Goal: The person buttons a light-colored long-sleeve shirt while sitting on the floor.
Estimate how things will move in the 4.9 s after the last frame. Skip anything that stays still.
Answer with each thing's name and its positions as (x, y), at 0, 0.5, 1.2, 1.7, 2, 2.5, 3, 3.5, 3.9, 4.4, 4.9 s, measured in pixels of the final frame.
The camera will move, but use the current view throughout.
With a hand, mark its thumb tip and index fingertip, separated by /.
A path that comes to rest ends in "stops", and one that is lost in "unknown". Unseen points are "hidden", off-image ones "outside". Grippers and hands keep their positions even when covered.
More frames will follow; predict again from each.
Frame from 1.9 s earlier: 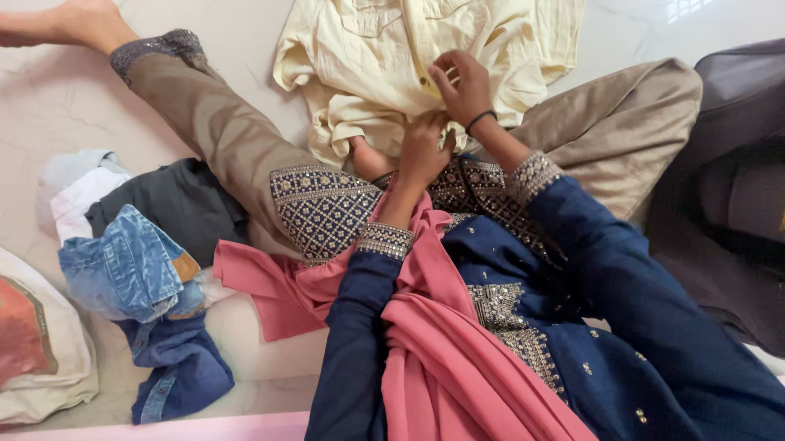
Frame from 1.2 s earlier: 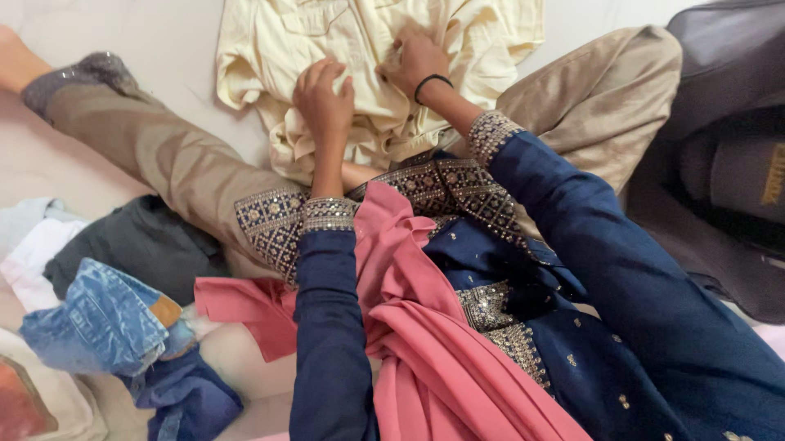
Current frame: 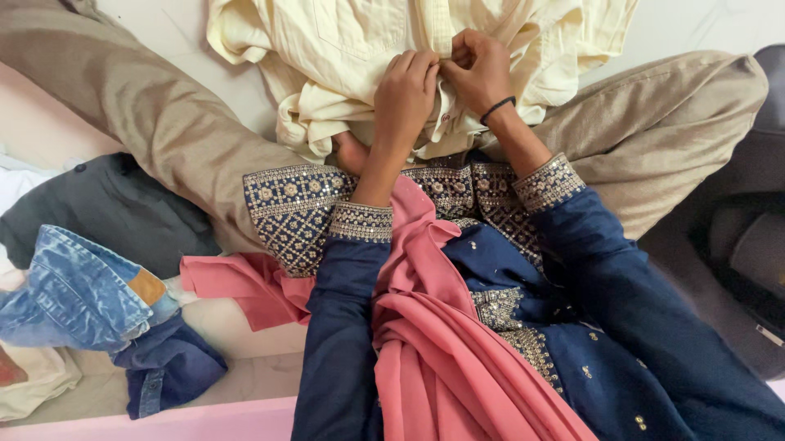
pale yellow button-up shirt: (417, 25) outside (421, 14) outside outside outside outside outside outside outside outside
left hand: (436, 65)/(433, 60) (435, 67)/(434, 56) (428, 72)/(420, 45) (448, 66)/(445, 57) (450, 72)/(449, 68) (447, 73)/(446, 66) stops
right hand: (443, 60)/(453, 56) (440, 66)/(445, 58) (449, 60)/(456, 54) (462, 57)/(469, 45) (462, 55)/(473, 45) (454, 64)/(458, 53) (460, 61)/(458, 55) (457, 61)/(452, 58) (456, 63)/(454, 59) (450, 68)/(451, 67) (453, 71)/(452, 72)

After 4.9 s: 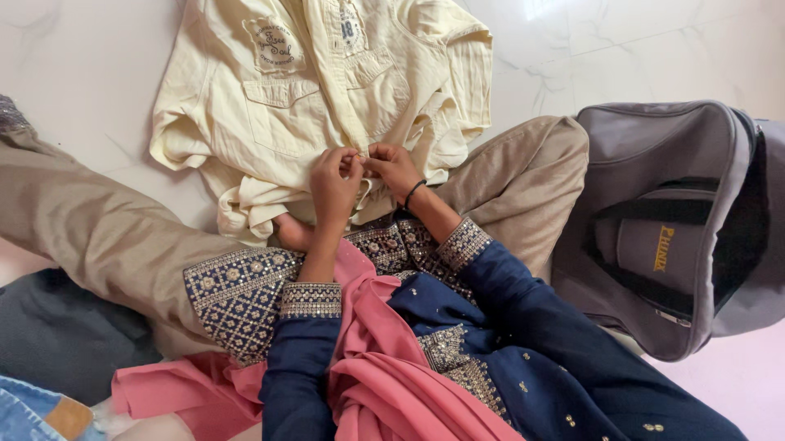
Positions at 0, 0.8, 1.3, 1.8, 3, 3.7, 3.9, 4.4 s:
pale yellow button-up shirt: (329, 86) (329, 83) (332, 79) (329, 82) (332, 85) (328, 82) (328, 78) (327, 108)
left hand: (358, 159)/(354, 154) (350, 167)/(348, 160) (348, 159)/(346, 159) (353, 158)/(349, 157) (337, 165)/(336, 161) (327, 160)/(312, 144) (328, 159)/(312, 142) (323, 169)/(312, 150)
right hand: (362, 160)/(362, 160) (358, 159)/(355, 157) (354, 167)/(359, 163) (364, 162)/(365, 156) (351, 163)/(350, 161) (344, 170)/(338, 162) (345, 169)/(341, 163) (350, 163)/(349, 157)

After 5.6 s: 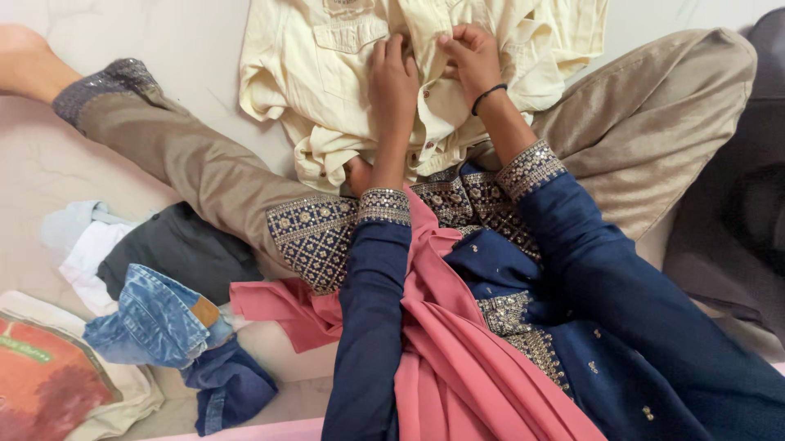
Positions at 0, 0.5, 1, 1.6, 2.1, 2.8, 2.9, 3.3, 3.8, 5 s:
pale yellow button-up shirt: (420, 55) (421, 40) (432, 24) (425, 28) (420, 23) (414, 17) (415, 17) (412, 14) stops
left hand: (409, 56)/(401, 40) (395, 69)/(395, 63) (415, 46)/(410, 32) (418, 93)/(415, 86) (418, 81)/(415, 70) (419, 90)/(416, 81) (418, 88)/(414, 79) (418, 90)/(416, 84) (418, 89)/(417, 81) (417, 82)/(419, 79)
right hand: (442, 38)/(445, 41) (451, 74)/(455, 72) (449, 76)/(453, 75) (426, 84)/(429, 78) (431, 77)/(435, 74) (430, 81)/(433, 84) (431, 83)/(433, 87) (427, 85)/(435, 88) (429, 81)/(439, 84) (424, 88)/(426, 83)

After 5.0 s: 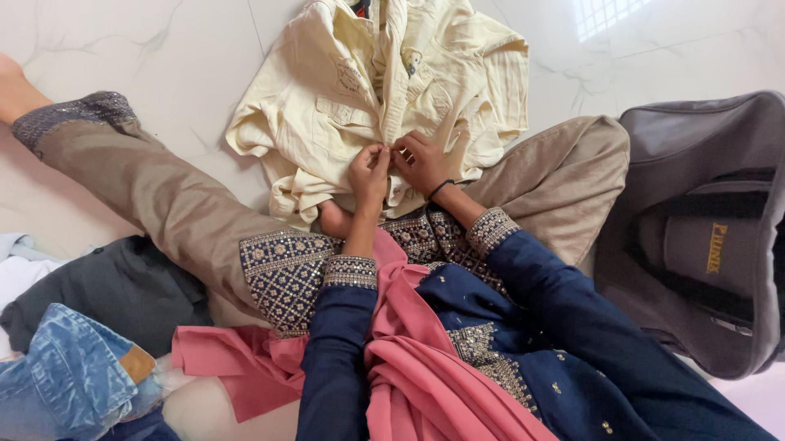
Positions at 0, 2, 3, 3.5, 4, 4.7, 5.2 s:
pale yellow button-up shirt: (383, 100) (386, 105) (392, 112) (396, 113) (395, 108) (397, 108) (387, 122)
left hand: (387, 149)/(387, 147) outside/(511, 432) (370, 116)/(360, 96) (359, 132)/(331, 113) (347, 158)/(325, 144) (371, 83)/(353, 58) (314, 105)/(281, 97)
right hand: (395, 152)/(396, 147) (392, 149)/(391, 151) (416, 103)/(412, 112) (463, 104)/(464, 103) (459, 62)/(457, 63) (433, 103)/(435, 110) (465, 77)/(462, 80)

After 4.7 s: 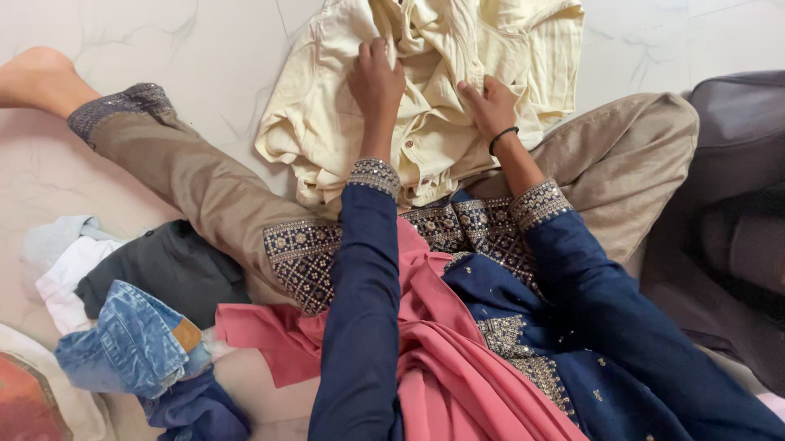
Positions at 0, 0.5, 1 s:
pale yellow button-up shirt: (423, 88) (410, 107) (420, 105)
left hand: (396, 61)/(376, 34) (332, 92)/(298, 84) (376, 147)/(385, 112)
right hand: (464, 82)/(467, 90) (500, 54)/(497, 57) (556, 49)/(554, 36)

